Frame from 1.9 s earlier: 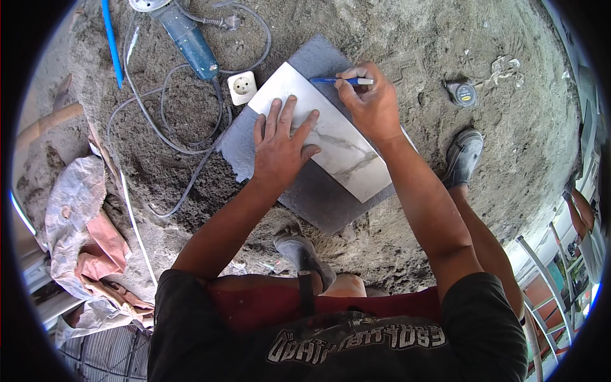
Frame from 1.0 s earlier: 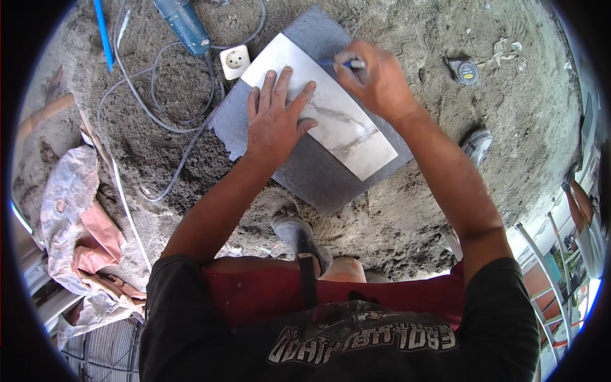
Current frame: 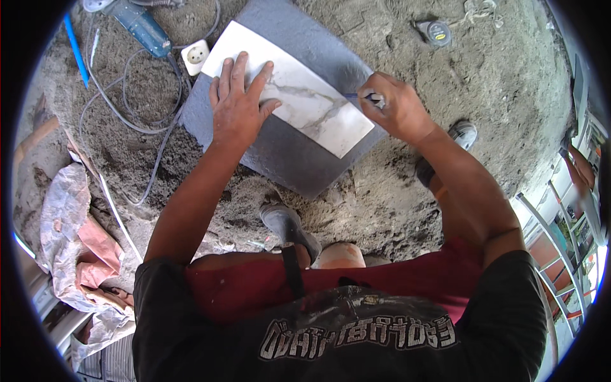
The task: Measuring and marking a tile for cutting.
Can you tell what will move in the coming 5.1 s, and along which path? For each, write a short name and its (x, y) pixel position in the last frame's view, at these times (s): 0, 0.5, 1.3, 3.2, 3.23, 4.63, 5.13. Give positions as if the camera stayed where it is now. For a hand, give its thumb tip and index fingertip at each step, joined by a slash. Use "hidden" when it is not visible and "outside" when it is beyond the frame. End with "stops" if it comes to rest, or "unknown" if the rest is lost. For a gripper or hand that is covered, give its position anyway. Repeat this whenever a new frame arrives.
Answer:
white marble-patterned tile: (284, 87) (284, 88) hidden (293, 98) (292, 98) (331, 146) (326, 127)
blue marker with white end: (363, 96) (365, 107) (395, 137) (371, 145) (372, 145) (405, 186) (395, 166)
right hand: (362, 96)/(364, 88) (367, 109)/(370, 102) (393, 137)/(395, 130) (355, 133)/(365, 128) (356, 133)/(364, 128) (388, 170)/(378, 180) (385, 150)/(381, 148)

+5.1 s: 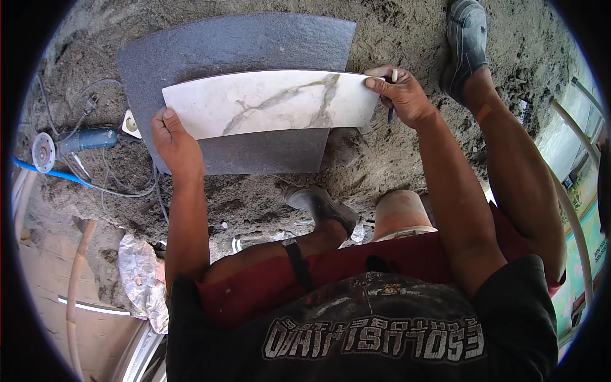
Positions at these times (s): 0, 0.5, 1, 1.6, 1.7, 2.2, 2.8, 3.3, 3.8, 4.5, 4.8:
blue marker with white end: (392, 95) (386, 91) (385, 90) (386, 90) (386, 91) (386, 89) (382, 78) stops
left hand: (166, 110)/(173, 108) (171, 104)/(165, 107) (177, 101)/(167, 101) (183, 102)/(171, 97) (183, 102)/(169, 98) (183, 102)/(165, 98) (184, 102)/(166, 98) (185, 103)/(166, 99) (185, 104)/(166, 99) (220, 117)/(165, 97) (220, 117)/(167, 96)
right hand: (366, 82)/(365, 81) (359, 76)/(357, 75) (359, 79)/(359, 78) (359, 79)/(359, 79) (358, 79)/(358, 79) (357, 77)/(357, 77) (356, 79)/(349, 72) stops

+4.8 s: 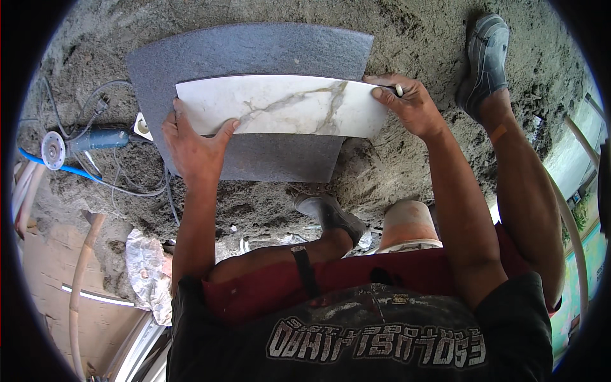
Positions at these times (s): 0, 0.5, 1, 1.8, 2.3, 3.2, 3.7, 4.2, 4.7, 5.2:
blue marker with white end: (398, 92) (399, 91) (398, 90) (369, 66) (368, 76) (379, 73) (390, 87) (380, 87) (357, 78) (410, 94)
left hand: (233, 124)/(179, 101) (254, 127)/(220, 87) unknown
right hand: (372, 93)/(364, 83) (372, 92)/(365, 84) (375, 89)/(368, 81) (358, 73)/(364, 65) (361, 77)/(367, 73) (371, 77)/(374, 73) (382, 86)/(379, 82) (383, 87)/(379, 85) (353, 80)/(348, 75) (401, 88)/(399, 88)

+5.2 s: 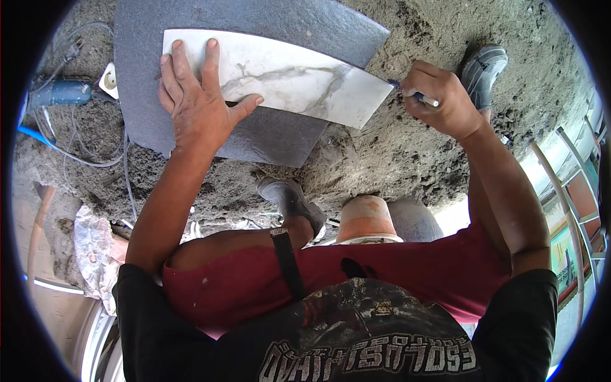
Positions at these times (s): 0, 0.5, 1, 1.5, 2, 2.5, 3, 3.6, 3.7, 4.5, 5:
white marble-patterned tile: (274, 74) (274, 73) (273, 72) (279, 72) (270, 72) (185, 79) (189, 70) (207, 70) stops
blue marker with white end: (414, 94) (377, 70) (385, 80) (417, 89) (407, 104) (322, 83) (316, 78) (335, 83) stops
left hand: (257, 98)/(218, 40) (257, 97)/(217, 40) (257, 97)/(217, 40) (260, 96)/(220, 39) (225, 74)/(169, 43) (104, 67)/(79, 63) (108, 58)/(97, 51) (120, 54)/(113, 44) (120, 54)/(114, 43) (121, 54)/(115, 42) (135, 47)/(117, 41)
right hand: (405, 86)/(407, 86) (376, 73)/(378, 70) (389, 82)/(389, 77) (403, 89)/(400, 86) (384, 96)/(388, 106) (297, 83)/(310, 93) (295, 75)/(312, 82) (317, 76)/(335, 85) stops

